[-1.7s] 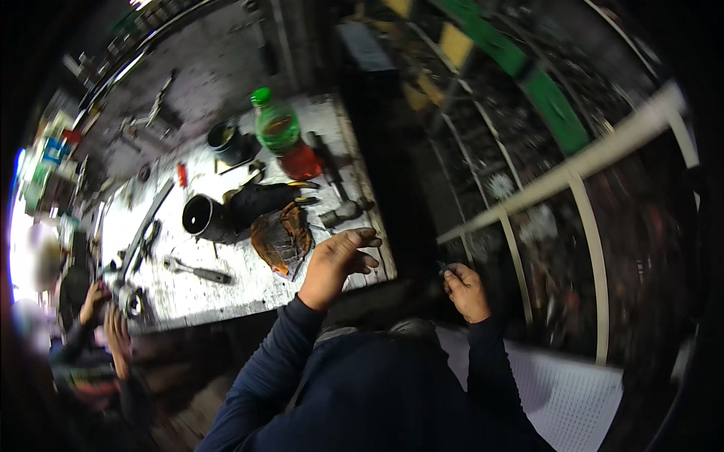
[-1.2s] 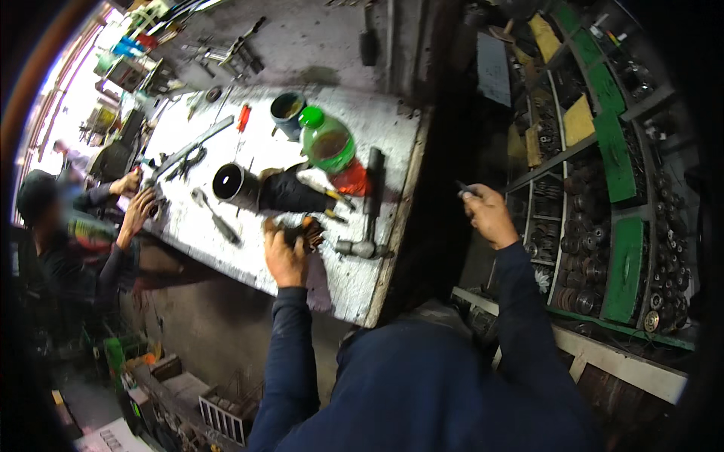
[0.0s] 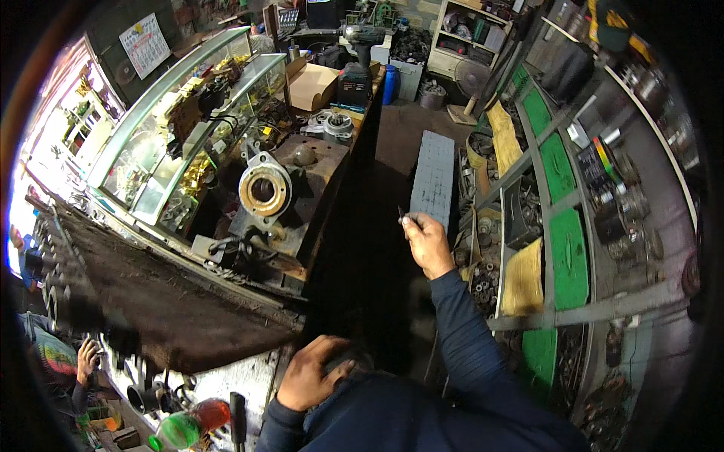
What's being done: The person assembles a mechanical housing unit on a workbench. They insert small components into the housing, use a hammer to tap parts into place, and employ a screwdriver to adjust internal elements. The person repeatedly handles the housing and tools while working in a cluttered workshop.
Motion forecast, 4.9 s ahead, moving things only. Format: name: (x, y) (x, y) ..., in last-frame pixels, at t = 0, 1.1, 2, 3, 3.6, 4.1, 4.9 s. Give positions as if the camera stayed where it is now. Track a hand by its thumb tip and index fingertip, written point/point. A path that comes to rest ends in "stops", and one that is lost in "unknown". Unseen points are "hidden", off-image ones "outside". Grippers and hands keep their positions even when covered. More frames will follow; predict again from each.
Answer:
thin metal blade with orange end: (402, 215) (341, 122) hidden hidden hidden hidden hidden
left hand: (351, 364)/(345, 342) (345, 132)/(330, 126) (345, 138)/(333, 134) (346, 133)/(335, 131) (347, 133)/(336, 132) (346, 132)/(334, 131) (345, 133)/(330, 130)
right hand: (404, 220)/(401, 225) (343, 122)/(344, 125) (348, 124)/(348, 122) (347, 124)/(349, 123) (347, 124)/(348, 122) (344, 125)/(347, 131) (345, 127)/(348, 131)

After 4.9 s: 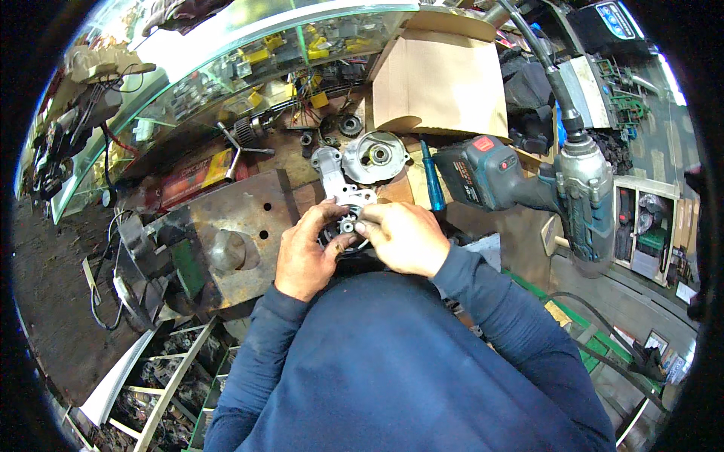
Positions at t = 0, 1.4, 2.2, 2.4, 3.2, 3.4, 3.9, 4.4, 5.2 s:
right hand: (362, 228)/(368, 226) (358, 230)/(354, 236) (351, 236)/(345, 243) (351, 234)/(347, 239) (354, 230)/(352, 242) (353, 229)/(352, 242) (352, 226)/(349, 239) (352, 231)/(355, 240) (358, 229)/(364, 237)

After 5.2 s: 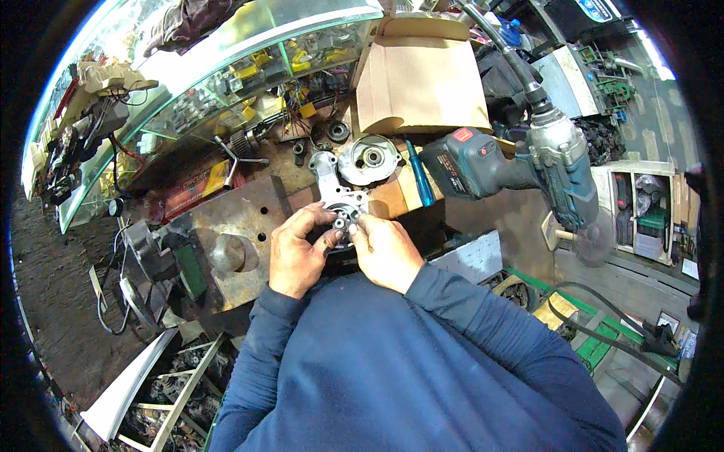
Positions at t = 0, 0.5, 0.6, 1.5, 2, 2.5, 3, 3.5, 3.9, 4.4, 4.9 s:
teal-handled screwdriver: (420, 174) (420, 174) (420, 174) (420, 174) (420, 174) (420, 174) (420, 174) (410, 154) (421, 214) (416, 186) (411, 175)
left hand: (338, 235)/(330, 218) (339, 234)/(333, 216) (339, 234)/(334, 216) (338, 234)/(334, 216) (335, 233)/(335, 214) (324, 233)/(326, 212) (350, 256)/(331, 211) (344, 243)/(332, 211) (346, 242)/(333, 211) stops
right hand: (352, 229)/(359, 236) (353, 225)/(355, 234) (354, 224)/(358, 232) (351, 225)/(351, 238) (346, 233)/(344, 248) (336, 236)/(338, 237) (340, 239)/(335, 244) (404, 195)/(417, 166) (414, 245)/(423, 215) (404, 206)/(418, 188) (346, 261)/(344, 257)

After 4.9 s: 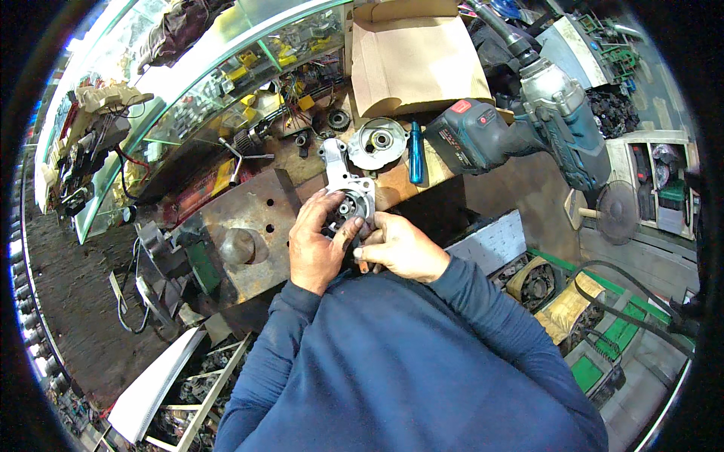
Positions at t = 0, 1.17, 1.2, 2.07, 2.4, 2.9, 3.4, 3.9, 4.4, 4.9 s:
thin metal blade with orange end: (361, 257) hidden hidden (353, 225) hidden hidden hidden hidden hidden hidden
left hand: (357, 223)/(340, 195) (343, 224)/(338, 201) (342, 225)/(338, 201) (342, 220)/(336, 195) (342, 223)/(336, 202) (341, 219)/(334, 198) (343, 218)/(337, 199) (348, 219)/(340, 199) (353, 218)/(341, 202) (356, 218)/(344, 204)
right hand: (355, 247)/(354, 243) (368, 213)/(368, 215) (367, 213)/(367, 214) (357, 223)/(355, 239) (358, 218)/(367, 232) (352, 212)/(356, 231) (355, 211)/(359, 229) (359, 211)/(362, 229) (366, 211)/(368, 228) (370, 209)/(373, 228)

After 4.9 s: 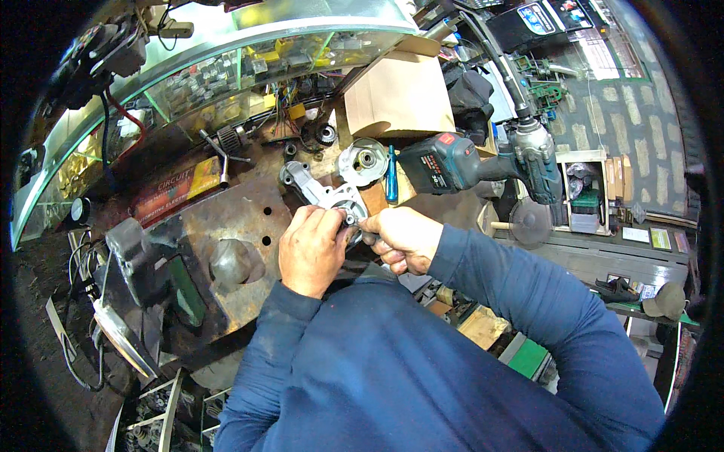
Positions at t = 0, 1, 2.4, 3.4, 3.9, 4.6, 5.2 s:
silver metal motor housing: (337, 201) (337, 203) (338, 204) (336, 205) (333, 205) (340, 231) (340, 231)
left hand: (347, 232)/(341, 217) (345, 231)/(339, 214) (342, 231)/(333, 218) (330, 240)/(333, 211) (330, 259)/(324, 213) (274, 370)/(255, 342) (204, 400)/(186, 393)
right hand: (361, 222)/(368, 240) (361, 203)/(366, 230) (360, 227)/(365, 237) (346, 238)/(348, 241) (331, 246)/(328, 245) (439, 223)/(429, 209) (204, 414)/(197, 399)

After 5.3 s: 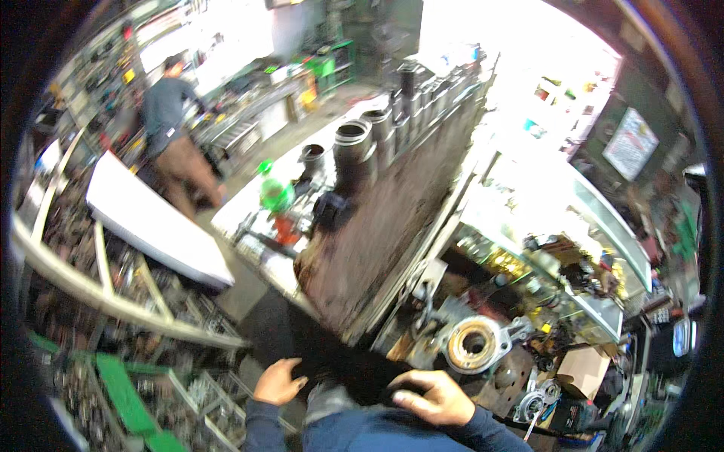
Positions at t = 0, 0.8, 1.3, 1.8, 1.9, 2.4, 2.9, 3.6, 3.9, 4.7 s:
screwdriver with bright blue handle: hidden hidden hidden (478, 61) (478, 61) (478, 61) (478, 61) (478, 61) (478, 61) (468, 27)
left hand: (304, 379)/(298, 359) (258, 320)/(253, 312) (226, 304)/(226, 306) (217, 258)/(217, 261) (213, 257)/(213, 260) (223, 195)/(223, 196) (250, 175)/(249, 178) (309, 140)/(308, 142) (332, 124)/(331, 126) (306, 138)/(305, 142)

